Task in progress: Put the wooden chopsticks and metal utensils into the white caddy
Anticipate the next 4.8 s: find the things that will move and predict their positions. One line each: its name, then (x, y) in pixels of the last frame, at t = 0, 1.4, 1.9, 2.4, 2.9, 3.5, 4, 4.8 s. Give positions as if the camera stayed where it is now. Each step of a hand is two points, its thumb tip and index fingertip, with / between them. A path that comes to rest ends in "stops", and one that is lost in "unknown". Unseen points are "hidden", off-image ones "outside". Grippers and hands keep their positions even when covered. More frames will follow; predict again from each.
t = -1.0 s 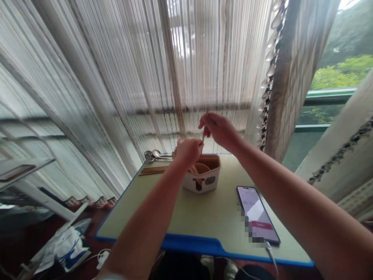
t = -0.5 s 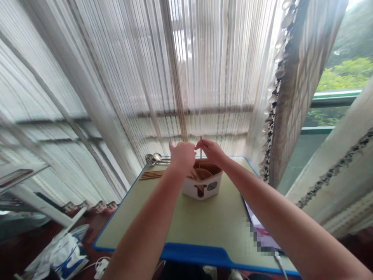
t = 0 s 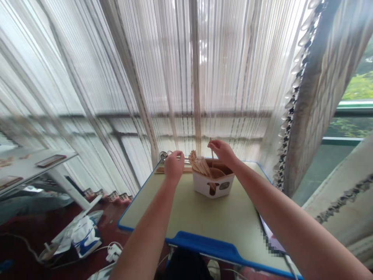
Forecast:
wooden chopstick: (174, 173) (171, 182) (175, 202) (240, 187) (242, 142) (214, 151) (209, 151) (215, 150)
left hand: (182, 154)/(182, 153) (152, 187)/(156, 187) (158, 206)/(162, 205) (222, 209)/(225, 207) (200, 182)/(189, 172) (204, 183)/(194, 172) (205, 183)/(194, 172) (202, 183)/(191, 172)
right hand: (209, 145)/(209, 146) (180, 188)/(180, 193) (175, 200)/(175, 200) (235, 192)/(231, 188) (241, 137)/(237, 139) (213, 155)/(213, 159) (209, 154)/(208, 156) (213, 155)/(214, 150)

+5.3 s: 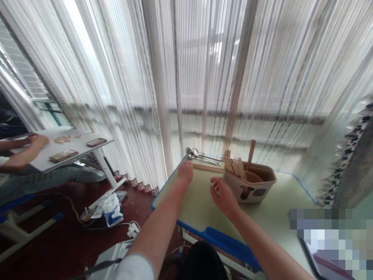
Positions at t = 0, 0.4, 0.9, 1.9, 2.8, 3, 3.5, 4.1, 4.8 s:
wooden chopstick: hidden (202, 171) (199, 172) outside (262, 151) (256, 153) (256, 154) hidden hidden
left hand: (191, 168)/(194, 165) (191, 171)/(191, 167) (182, 173)/(183, 173) (225, 182)/(222, 176) (229, 185)/(225, 178) (230, 185)/(225, 179) (228, 188)/(224, 179) (201, 171)/(202, 165) (199, 174)/(201, 175)
right hand: (214, 188)/(211, 183) (210, 186)/(208, 184) (210, 187)/(207, 188) (344, 184)/(321, 181) (260, 155)/(257, 158) (256, 155)/(255, 151) (267, 156)/(267, 152) (229, 202)/(227, 199) (226, 202)/(227, 202)

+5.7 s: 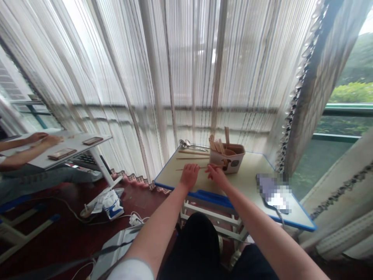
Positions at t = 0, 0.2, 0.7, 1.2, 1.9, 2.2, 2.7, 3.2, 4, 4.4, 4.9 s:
wooden chopstick: (196, 169) (217, 159) (264, 129) (252, 124) (229, 137) (227, 136) (228, 137) (230, 135) hidden hidden hidden
wooden chopstick: (194, 159) (194, 159) (194, 159) (194, 159) (194, 159) (194, 159) (194, 159) (194, 159) (192, 161) (188, 172) (207, 168)
left hand: (197, 169)/(198, 167) (200, 171)/(199, 165) (207, 158)/(206, 155) (206, 163)/(209, 159) (206, 164)/(208, 162) (206, 163)/(208, 162) (205, 163)/(207, 163) (206, 162)/(207, 163) (191, 161)/(191, 159) (184, 172)/(185, 172) (198, 174)/(199, 174)
right hand: (208, 166)/(206, 169) (219, 156)/(216, 160) (265, 126)/(262, 128) (252, 123)/(250, 125) (231, 139)/(229, 140) (228, 136)/(226, 138) (224, 137)/(224, 137) (224, 134)/(224, 134) (212, 173)/(211, 172) (208, 175)/(211, 180) (220, 161)/(219, 165)

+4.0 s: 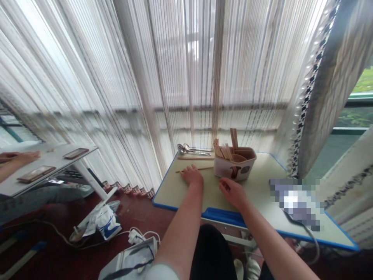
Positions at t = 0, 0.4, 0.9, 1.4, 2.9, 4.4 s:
wooden chopstick: (195, 170) (193, 185) (215, 179) (281, 139) (236, 138) hidden
left hand: (193, 170)/(193, 167) (188, 185)/(189, 185) (205, 188)/(206, 187) (214, 177)/(210, 175) stops
right hand: (221, 185)/(219, 183) (217, 187)/(220, 192) (232, 173)/(231, 176) (296, 136)/(289, 139) (235, 141)/(233, 139) (255, 152)/(260, 148)

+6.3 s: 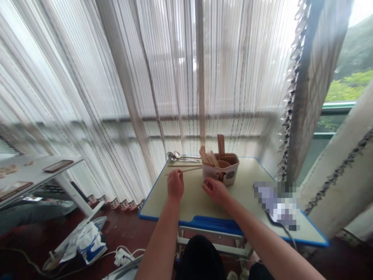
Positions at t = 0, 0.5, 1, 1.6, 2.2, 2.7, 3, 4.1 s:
wooden chopstick: (186, 170) (246, 152) (252, 142) (227, 146) (223, 144) stops
left hand: (181, 173)/(181, 171) (195, 179)/(193, 175) (197, 180)/(195, 183) stops
right hand: (203, 185)/(204, 183) (246, 151)/(240, 152) (254, 138)/(250, 141) (226, 144)/(223, 149) (217, 145)/(217, 146) (218, 141)/(218, 142) (216, 144)/(215, 143) (216, 147)/(216, 146)

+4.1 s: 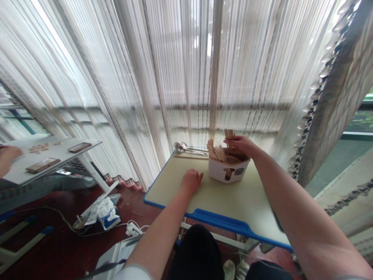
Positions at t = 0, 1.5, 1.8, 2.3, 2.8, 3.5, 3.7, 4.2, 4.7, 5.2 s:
wooden chopstick: (191, 157) (191, 157) (188, 161) (186, 162) (186, 160) (227, 152) (277, 136) (261, 131) (238, 140) (236, 140)
left hand: (203, 173)/(198, 177) (178, 163)/(176, 163) (178, 163)/(176, 162) (176, 162)/(175, 159) (177, 165)/(178, 164) (208, 172)/(207, 165) (213, 172)/(207, 163) (216, 173)/(210, 162) stops
right hand: (226, 142)/(226, 140) (197, 163)/(196, 155) (195, 162)/(195, 159) (192, 162)/(193, 162) (187, 162)/(186, 163) (223, 162)/(221, 161) (271, 141)/(264, 139) (261, 133)/(256, 134) (240, 142)/(238, 142) (233, 141)/(236, 135)

